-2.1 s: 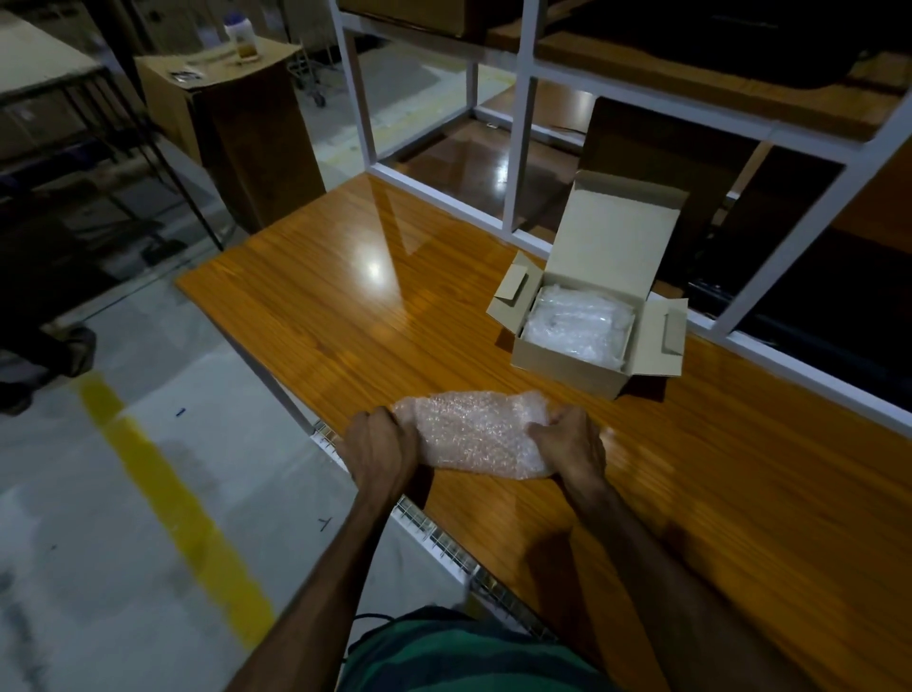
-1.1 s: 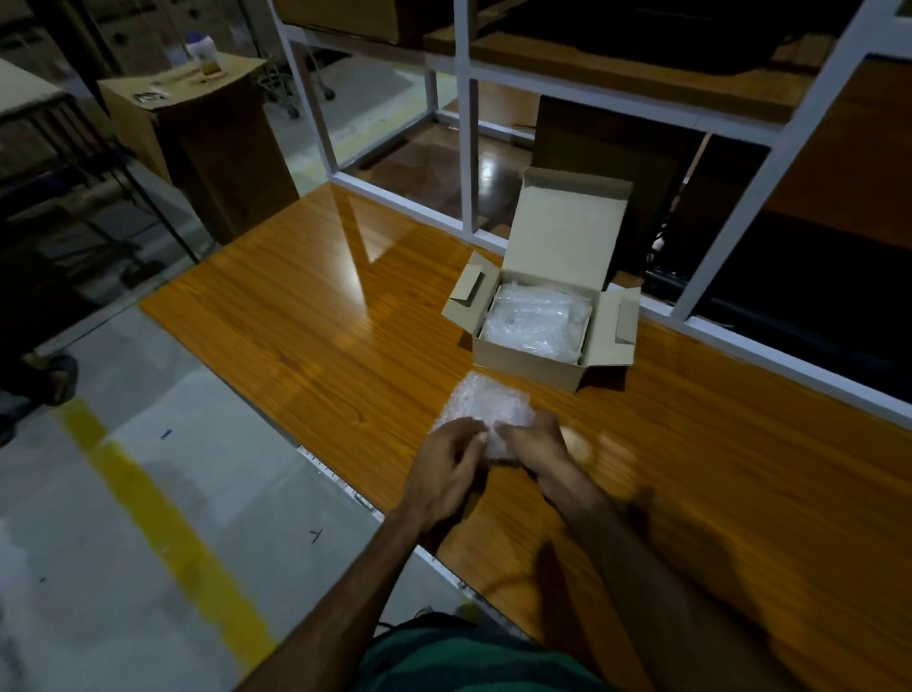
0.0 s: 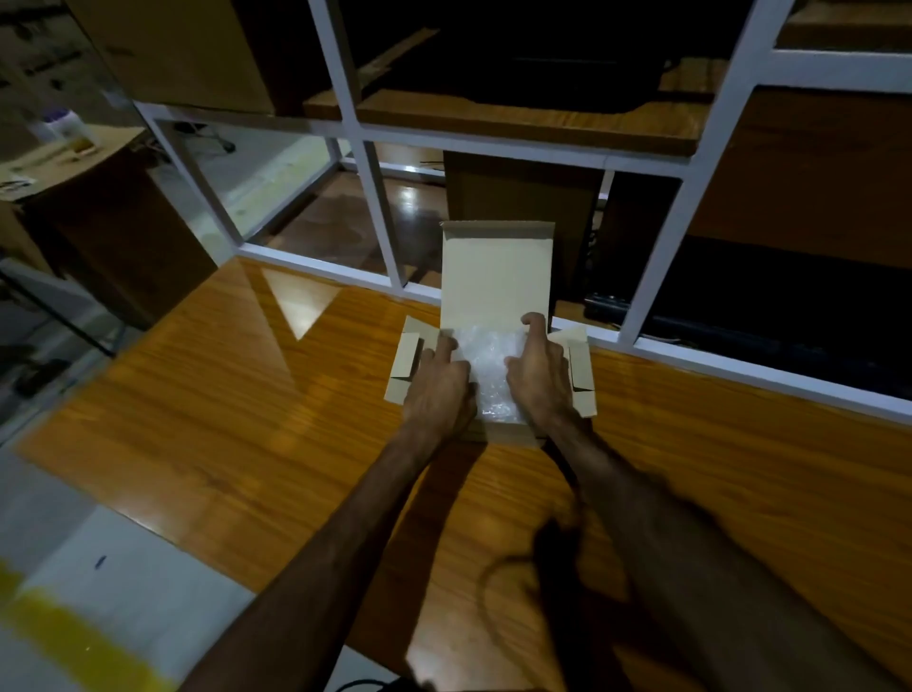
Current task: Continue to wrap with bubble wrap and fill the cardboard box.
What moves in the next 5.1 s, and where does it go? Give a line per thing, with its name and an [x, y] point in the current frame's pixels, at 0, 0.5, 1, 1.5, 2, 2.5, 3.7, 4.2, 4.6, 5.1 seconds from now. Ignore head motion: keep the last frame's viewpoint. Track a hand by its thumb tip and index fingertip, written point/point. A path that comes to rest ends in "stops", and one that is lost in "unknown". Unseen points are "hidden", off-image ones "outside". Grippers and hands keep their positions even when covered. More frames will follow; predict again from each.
bubble wrap sheet: [490, 371] [483, 348] [477, 350] [485, 354] [490, 356] [493, 361] [506, 386] [501, 380] [489, 372] [485, 375]
left hand: [474, 384]/[468, 375] [492, 400]/[481, 353] [479, 406]/[465, 359] [484, 403]/[480, 362] [514, 380]/[499, 351] [513, 372]/[500, 339] [535, 389]/[487, 346] [530, 384]/[510, 348] [526, 399]/[501, 351] [494, 408]/[495, 362]
right hand: [512, 361]/[527, 318] [482, 386]/[489, 349] [476, 387]/[499, 355] [479, 391]/[498, 343] [498, 425]/[514, 384] [507, 431]/[517, 378] [593, 394]/[616, 381] [562, 374]/[563, 356] [524, 391]/[535, 347] [508, 402]/[517, 359]

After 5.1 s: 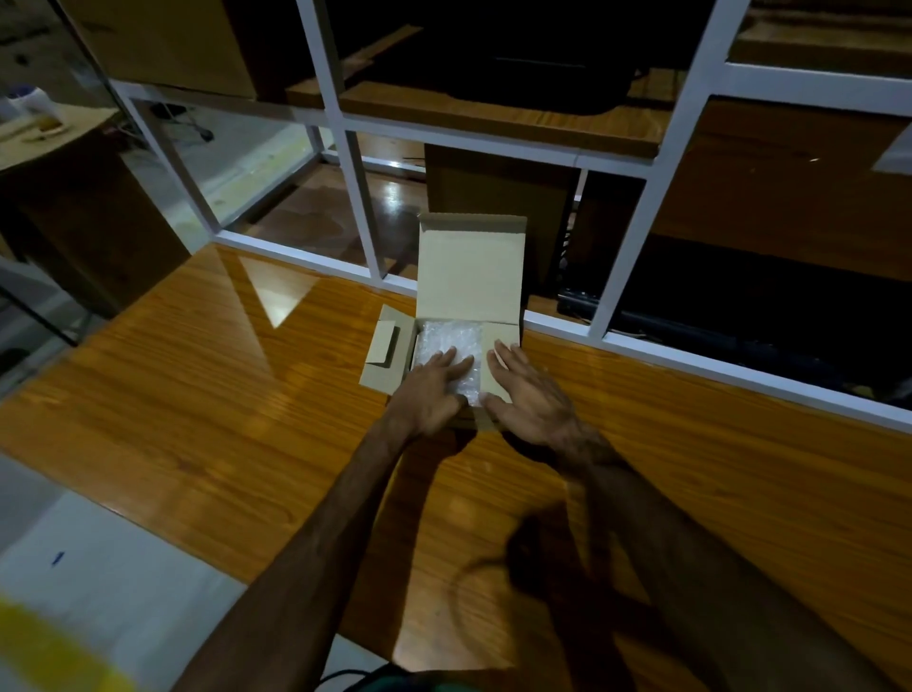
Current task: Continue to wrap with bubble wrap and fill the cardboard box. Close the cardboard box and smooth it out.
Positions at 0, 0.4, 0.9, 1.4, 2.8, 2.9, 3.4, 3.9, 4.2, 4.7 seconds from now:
left hand: [468, 395]/[470, 351] [426, 370]/[429, 353] [393, 352]/[382, 332] [434, 363]/[429, 350] [437, 347]/[409, 280] [435, 347]/[412, 288] [397, 336]/[415, 328] [422, 378]/[419, 333] [426, 395]/[426, 351] [426, 403]/[429, 374]
right hand: [482, 388]/[492, 348] [490, 378]/[491, 351] [489, 376]/[488, 349] [489, 378]/[489, 351] [485, 357]/[515, 293] [484, 356]/[518, 292] [520, 356]/[517, 327] [497, 393]/[518, 335] [494, 399]/[518, 335] [493, 403]/[501, 354]

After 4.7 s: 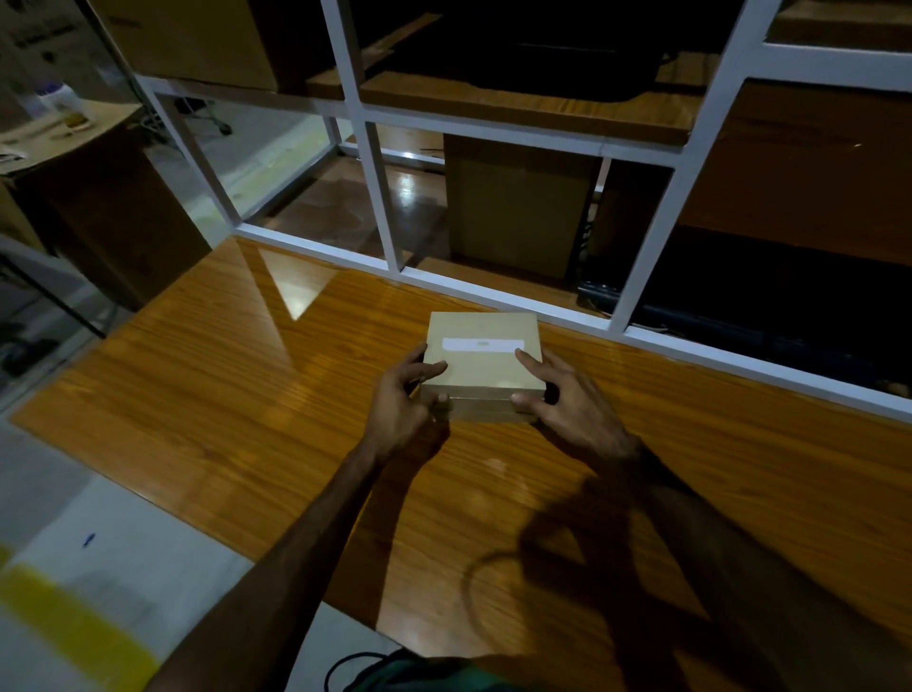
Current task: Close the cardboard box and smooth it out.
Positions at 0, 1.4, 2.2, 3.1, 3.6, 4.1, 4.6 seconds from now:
small cardboard box: [483, 365] [483, 362] [486, 361] [481, 320] [469, 310] [452, 310] [471, 334]
left hand: [444, 396]/[447, 367] [473, 406]/[472, 384] [479, 389]/[445, 370] [418, 344]/[418, 341] [430, 328]/[381, 311] [511, 346]/[449, 309] [432, 347]/[399, 328]
right hand: [511, 396]/[520, 348] [525, 405]/[503, 376] [509, 390]/[537, 369] [471, 345]/[541, 318] [521, 327]/[543, 305] [525, 372]/[499, 381] [516, 358]/[541, 338]

